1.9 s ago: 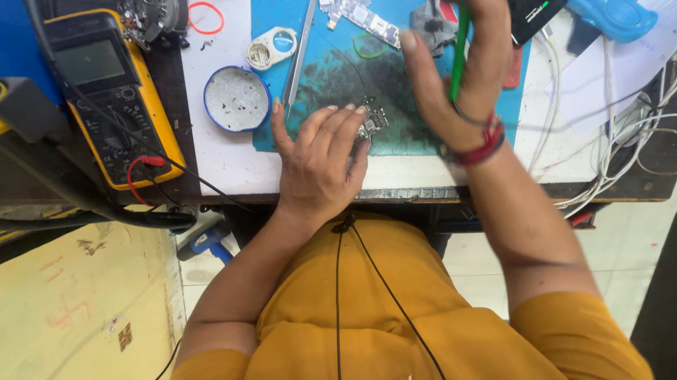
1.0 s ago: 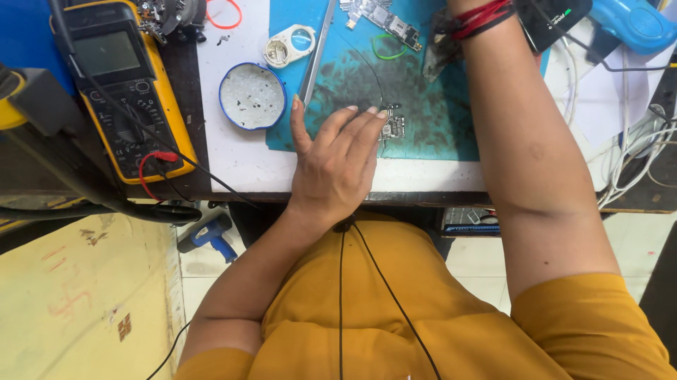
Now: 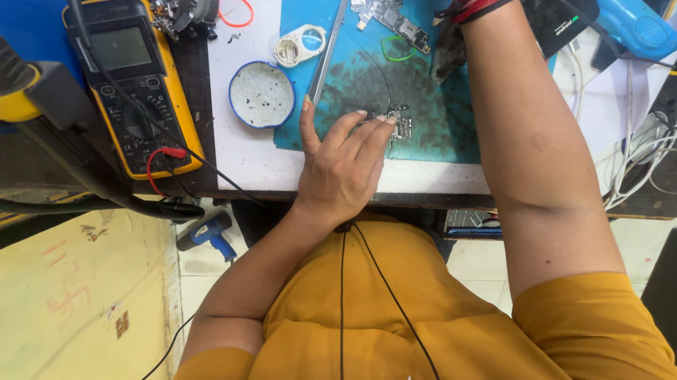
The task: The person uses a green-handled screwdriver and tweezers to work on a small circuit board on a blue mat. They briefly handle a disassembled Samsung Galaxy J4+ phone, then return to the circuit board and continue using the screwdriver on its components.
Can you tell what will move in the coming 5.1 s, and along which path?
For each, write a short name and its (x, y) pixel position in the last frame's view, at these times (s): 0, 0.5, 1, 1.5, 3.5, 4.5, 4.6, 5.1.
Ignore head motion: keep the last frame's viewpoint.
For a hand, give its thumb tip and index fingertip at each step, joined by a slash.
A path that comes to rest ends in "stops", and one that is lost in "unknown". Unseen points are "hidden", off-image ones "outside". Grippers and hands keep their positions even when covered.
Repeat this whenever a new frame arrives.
green-handled pointed tool with cord: hidden (551, 31) (460, 140) (467, 140) (464, 143) (459, 144) stops
round blue-rimmed dish: (261, 95) (261, 95) (257, 99) (358, 110) (339, 67) stops
metal tweezers: (328, 51) (328, 51) (328, 51) (328, 51) hidden (264, 122) (277, 112) (302, 81)
left hand: (381, 143)/(391, 119) (337, 147)/(317, 112) (286, 123)/(218, 71) (372, 140)/(334, 83) unknown

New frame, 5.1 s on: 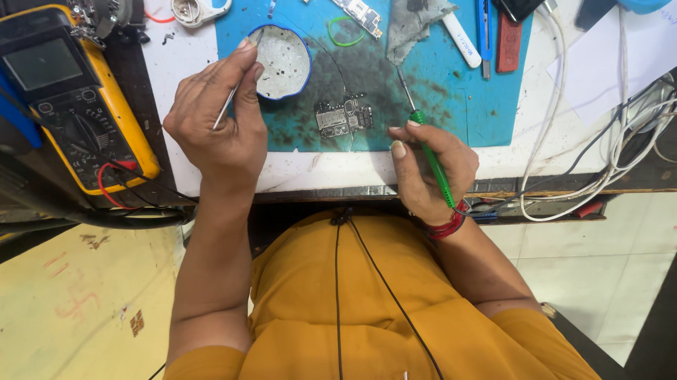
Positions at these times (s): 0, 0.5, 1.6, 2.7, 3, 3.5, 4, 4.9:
green-handled pointed tool with cord: (423, 134) (422, 136) (413, 135) (396, 142) (422, 143) (412, 168) (402, 165) (401, 164)
metal tweezers: (237, 84) (232, 86) (279, 165) (311, 155) (303, 146) (294, 143) stops
left hand: (257, 64)/(249, 48) (255, 65)/(246, 49) (297, 159)/(294, 147) (333, 151)/(328, 132) (330, 141)/(327, 130) (322, 136)/(317, 128) stops
right hand: (402, 143)/(413, 125) (400, 145)/(412, 127) (387, 150)/(402, 125) (360, 148)/(374, 136) (426, 157)/(421, 126) (399, 156)/(408, 154) (389, 155)/(398, 154) (388, 155)/(396, 153)

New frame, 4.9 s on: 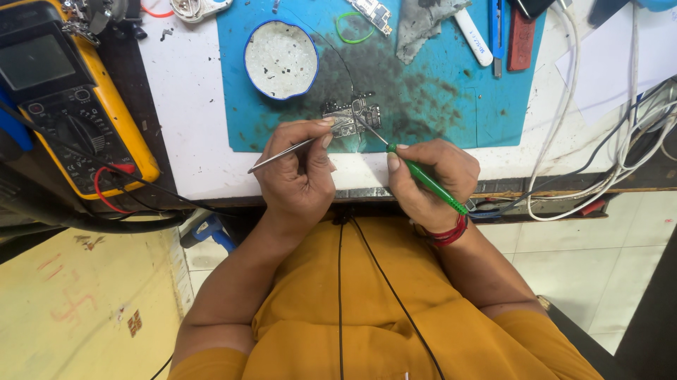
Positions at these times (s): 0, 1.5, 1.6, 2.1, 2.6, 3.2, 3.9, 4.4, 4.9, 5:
green-handled pointed tool with cord: (408, 164) (414, 164) (413, 164) (414, 165) (415, 164) (379, 122) (412, 165) (410, 171) stops
small black circuit board: (351, 116) (351, 116) (351, 116) (351, 116) (351, 116) (342, 127) (353, 114) stops
right hand: (395, 153)/(403, 151) (400, 151)/(408, 150) (400, 151)/(409, 151) (400, 152)/(410, 152) (401, 153)/(409, 153) (372, 137)/(364, 96) (407, 158)/(410, 142) (396, 158)/(407, 159) stops

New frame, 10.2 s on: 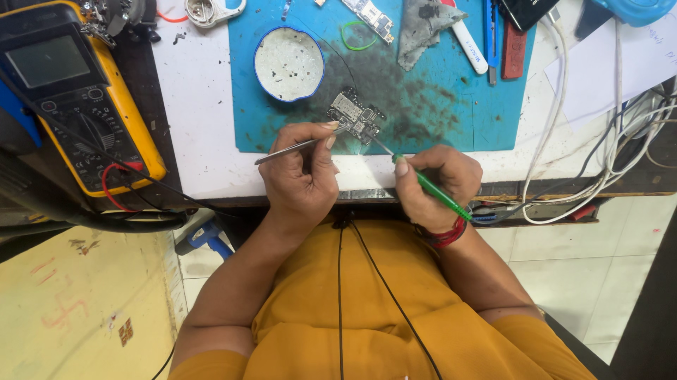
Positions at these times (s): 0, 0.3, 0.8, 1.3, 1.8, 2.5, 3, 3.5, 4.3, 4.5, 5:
green-handled pointed tool with cord: (414, 173) (413, 173) (395, 142) (408, 149) (403, 169) stops
metal tweezers: (305, 144) (304, 144) (304, 146) (289, 141) (300, 139) stops
right hand: (402, 158)/(413, 165) (404, 157)/(414, 160) (377, 155)/(377, 121) (397, 159)/(404, 128) (391, 159)/(400, 157) stops

